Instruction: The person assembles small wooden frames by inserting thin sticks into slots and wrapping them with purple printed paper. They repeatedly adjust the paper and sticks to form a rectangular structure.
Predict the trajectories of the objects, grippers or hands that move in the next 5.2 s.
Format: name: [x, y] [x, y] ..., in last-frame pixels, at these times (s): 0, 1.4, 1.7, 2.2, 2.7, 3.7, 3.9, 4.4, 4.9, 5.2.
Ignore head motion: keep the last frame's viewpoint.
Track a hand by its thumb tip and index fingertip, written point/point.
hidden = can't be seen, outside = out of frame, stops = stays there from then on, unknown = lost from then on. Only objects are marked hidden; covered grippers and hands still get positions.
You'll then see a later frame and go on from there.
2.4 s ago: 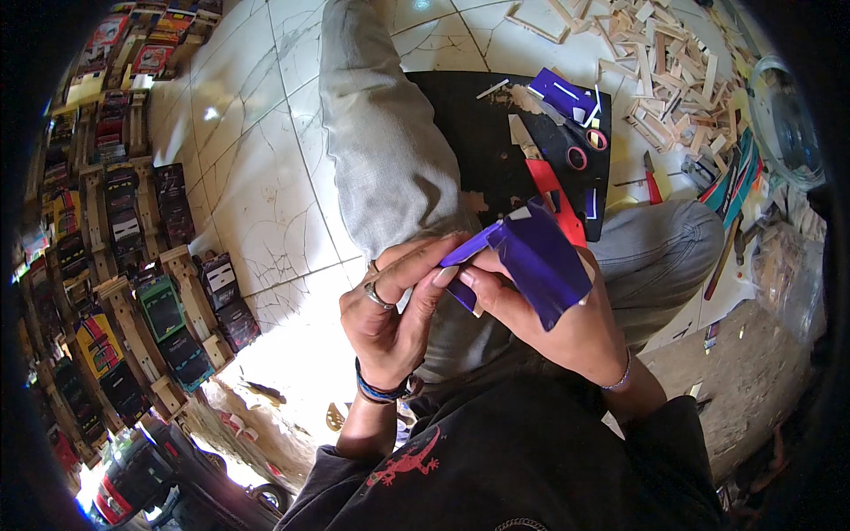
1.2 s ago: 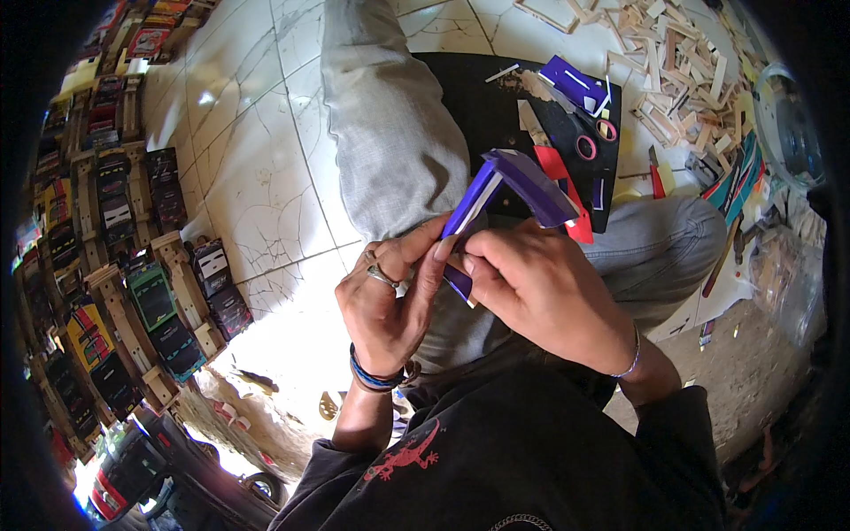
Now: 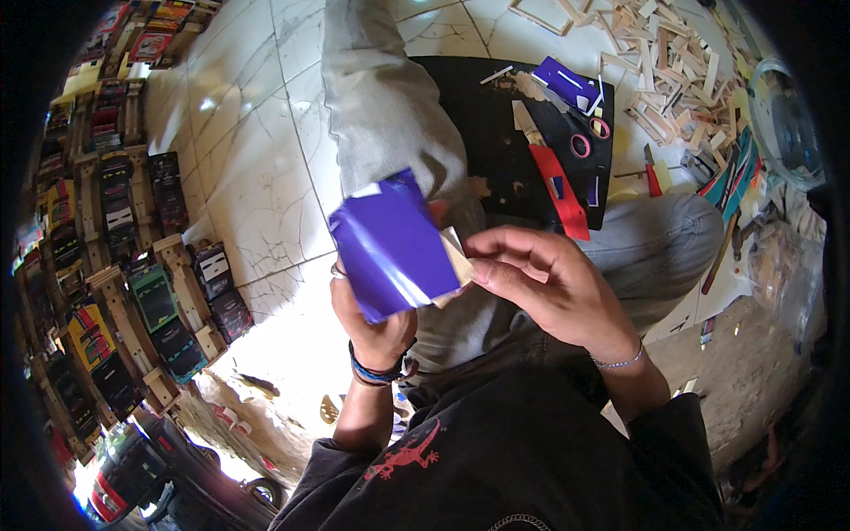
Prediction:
purple printed sticker strip: [396, 248] [482, 226] [478, 224] [494, 225] [489, 208] [370, 200] [369, 185] [369, 231] [409, 280] [404, 274]
U-shaped wooden frame: [452, 258] [461, 249] [457, 246] [476, 243] [476, 232] [389, 198] [385, 181] [380, 238] [417, 285] [411, 281]
left hand: [398, 245]/[383, 214] [442, 239]/[439, 209] [443, 240]/[438, 211] [451, 246]/[453, 215] [456, 240]/[451, 212] [430, 240]/[419, 189] [418, 233]/[413, 185] [418, 234]/[409, 190] [440, 254]/[428, 225] [438, 252]/[425, 233]
right hand: [478, 266]/[459, 258] [493, 257]/[466, 267] [494, 259]/[468, 263] [498, 259]/[476, 250] [516, 260]/[500, 237] [517, 246]/[497, 242] [512, 248]/[494, 245] [495, 252]/[511, 193] [494, 235]/[492, 206] [490, 240]/[477, 207]

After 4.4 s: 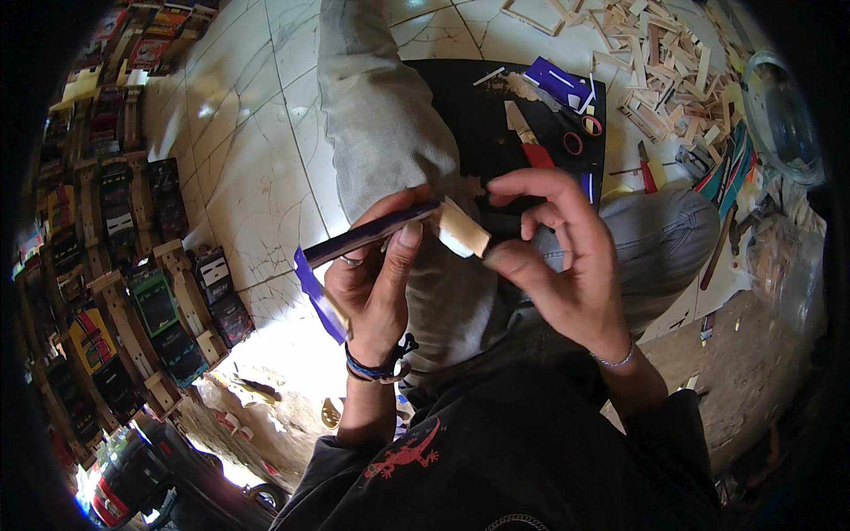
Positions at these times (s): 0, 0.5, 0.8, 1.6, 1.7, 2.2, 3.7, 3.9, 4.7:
purple printed sticker strip: [365, 231] [405, 278] [399, 272] [402, 229] [398, 219] [422, 197] [473, 178] [475, 181] [423, 246]
U-shaped wooden frame: [376, 238] [413, 283] [407, 278] [411, 236] [408, 229] [467, 220] [472, 221] [474, 223] [445, 241]
left hand: [413, 233]/[404, 190] [435, 252]/[422, 223] [433, 250]/[420, 231] [432, 241]/[417, 216] [435, 240]/[419, 220] [436, 239]/[418, 215] [457, 233]/[437, 196] [457, 235]/[440, 199] [450, 247]/[441, 220]
right hand: [489, 248]/[503, 190] [488, 232]/[484, 203] [484, 237]/[469, 204] [488, 234]/[479, 210] [484, 236]/[481, 211] [489, 231]/[484, 211] [491, 226]/[499, 205] [494, 223]/[501, 206] [488, 230]/[484, 209]

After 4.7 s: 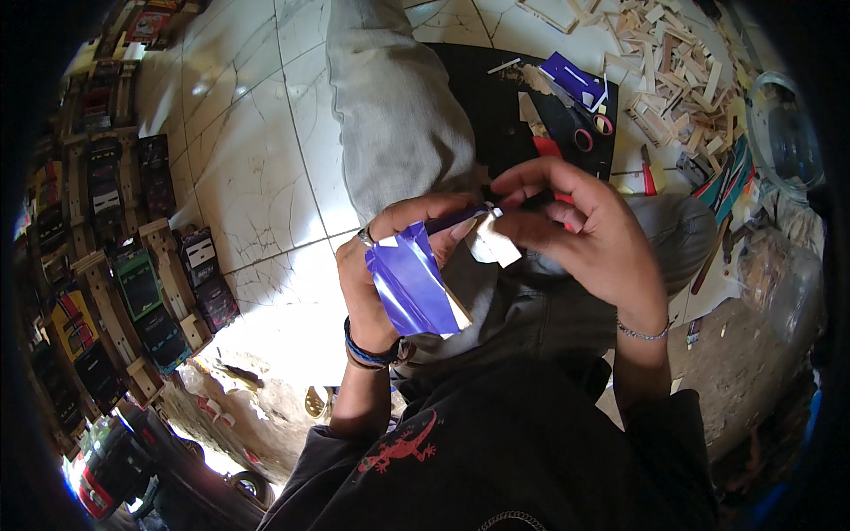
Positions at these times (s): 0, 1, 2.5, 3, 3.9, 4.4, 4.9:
purple printed sticker strip: [432, 232] [425, 261] [383, 180] [387, 176] [402, 182] [481, 228] [514, 225]
U-shaped wooden frame: [454, 228] [435, 267] [382, 192] [383, 184] [398, 193] [473, 233] [523, 229]
left hand: [459, 235]/[451, 206] [454, 251]/[435, 231] [409, 204]/[393, 163] [391, 209]/[384, 160] [401, 214]/[391, 151] [487, 284]/[509, 204] [504, 274]/[513, 201]
right hand: [502, 219]/[498, 198] [507, 203]/[491, 202] [496, 228]/[510, 210] [527, 201]/[531, 188] [541, 223]/[516, 197] [554, 182]/[542, 127] [558, 188]/[570, 171]

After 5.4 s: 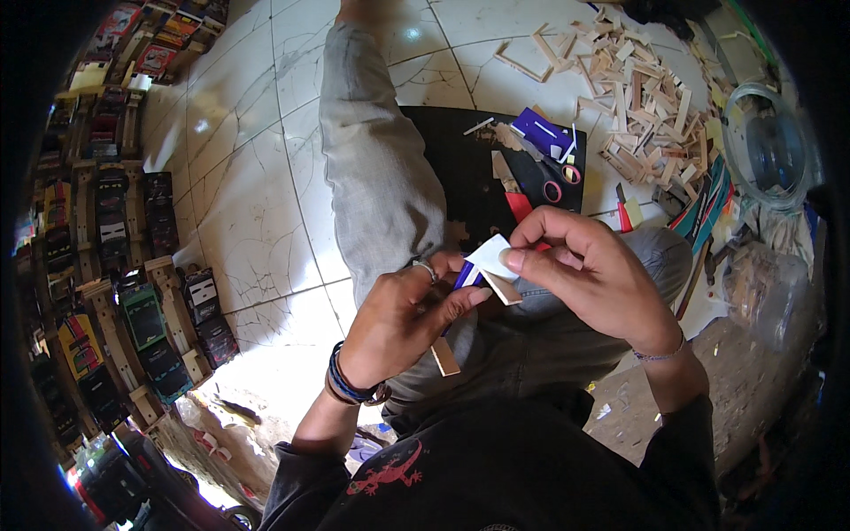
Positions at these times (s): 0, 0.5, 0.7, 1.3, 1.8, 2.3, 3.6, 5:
purple printed sticker strip: [469, 276] [472, 309] [463, 326] [460, 270] [472, 277] [481, 261] [459, 247] [446, 254]
U-shaped wooden frame: [475, 281] [479, 336] [468, 326] [459, 282] [469, 286] [474, 266] [470, 254] [468, 260]
left hand: [477, 301]/[469, 275] [476, 337]/[491, 305] [468, 297]/[479, 263] [440, 264]/[439, 237] [460, 275]/[450, 241] [473, 286]/[451, 230] [462, 277]/[427, 225] [441, 267]/[399, 210]
right hand: [512, 262]/[516, 262] [512, 230]/[498, 227] [538, 191]/[525, 182] [484, 293]/[484, 267] [483, 298]/[489, 259] [486, 297]/[501, 254] [483, 268]/[493, 256] [484, 264]/[470, 265]

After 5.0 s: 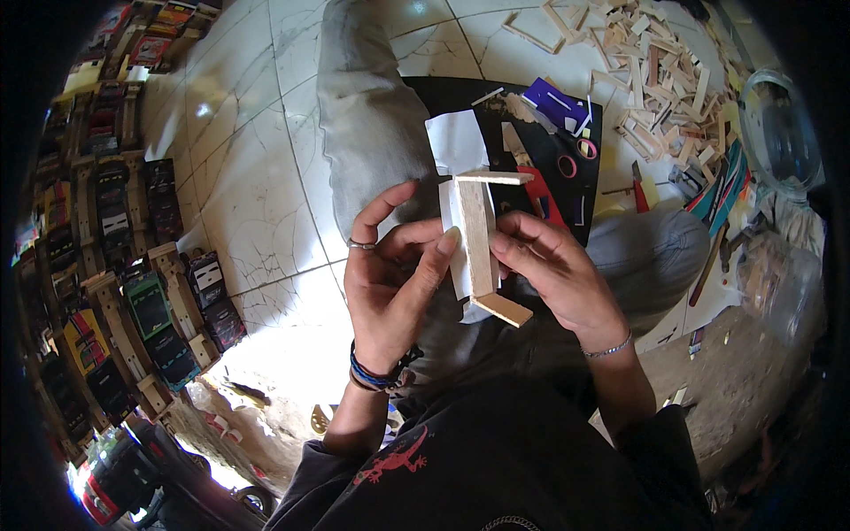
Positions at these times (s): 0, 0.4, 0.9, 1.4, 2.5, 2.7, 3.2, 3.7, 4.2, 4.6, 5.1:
purple printed sticker strip: [453, 232] [475, 248] [481, 251] [483, 226] [575, 259] [569, 257] [522, 231] [547, 211] [552, 171] [525, 142] [472, 122]
U-shaped wooden frame: [477, 239] [497, 255] [501, 261] [501, 230] [619, 210] [615, 207] [548, 261] [562, 232] [547, 201] [544, 193] [538, 195]
left hand: [447, 246]/[402, 186] [465, 265]/[429, 194] [468, 262]/[445, 201] [469, 238]/[441, 181] [562, 312]/[552, 253] [548, 297]/[553, 258] [526, 267]/[524, 252] [525, 239]/[515, 229] [509, 207]/[502, 199] [499, 184]/[491, 171] [452, 154]/[446, 143]
right hand: [494, 243]/[479, 244] [511, 239]/[497, 233] [531, 217]/[513, 215] [577, 186]/[575, 172] [631, 245]/[591, 184] [628, 241]/[593, 182] [603, 210]/[568, 180] [598, 206]/[576, 189] [600, 185]/[576, 181] [611, 185]/[588, 178] [614, 194]/[585, 186]

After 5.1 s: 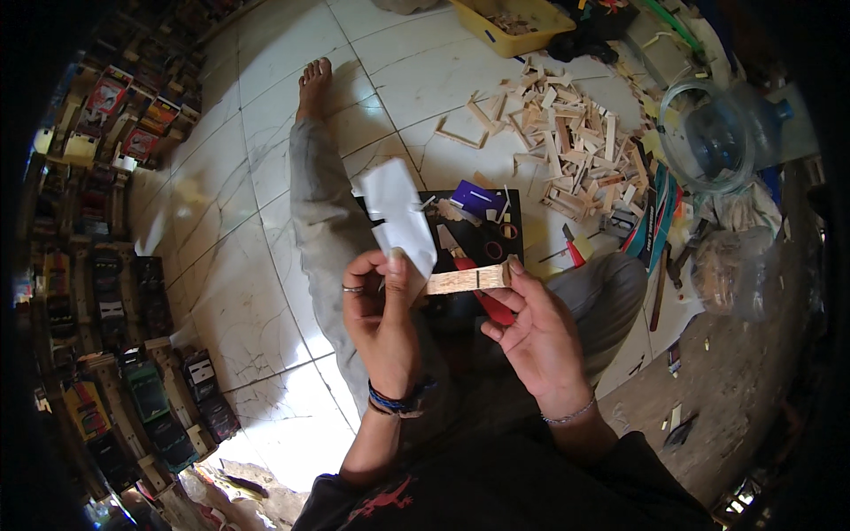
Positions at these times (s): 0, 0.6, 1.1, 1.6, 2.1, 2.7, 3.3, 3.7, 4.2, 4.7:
purple printed sticker strip: [405, 236] [341, 226] [420, 226] [429, 225] [426, 226] [428, 226] [417, 219] [382, 247] [396, 287] [396, 293]
U-shaped wooden frame: [462, 280] [494, 266] [490, 251] [460, 253] [454, 257] [456, 254] [490, 237] [529, 222] [497, 253] [452, 261]
left hand: [392, 263]/[389, 254] [338, 244]/[335, 237] [410, 246]/[403, 226] [425, 252]/[421, 227] [424, 252]/[418, 225] [427, 253]/[421, 226] [415, 262]/[393, 232] [384, 263]/[363, 263] [413, 319]/[417, 320] [415, 320]/[420, 326]
right hand: [520, 265]/[499, 264] [559, 278]/[543, 262] [520, 316]/[520, 296] [493, 320]/[478, 301] [486, 321]/[470, 302] [487, 320]/[471, 300] [540, 296]/[534, 278] [571, 274]/[549, 243] [552, 258]/[514, 241] [513, 273]/[491, 257]

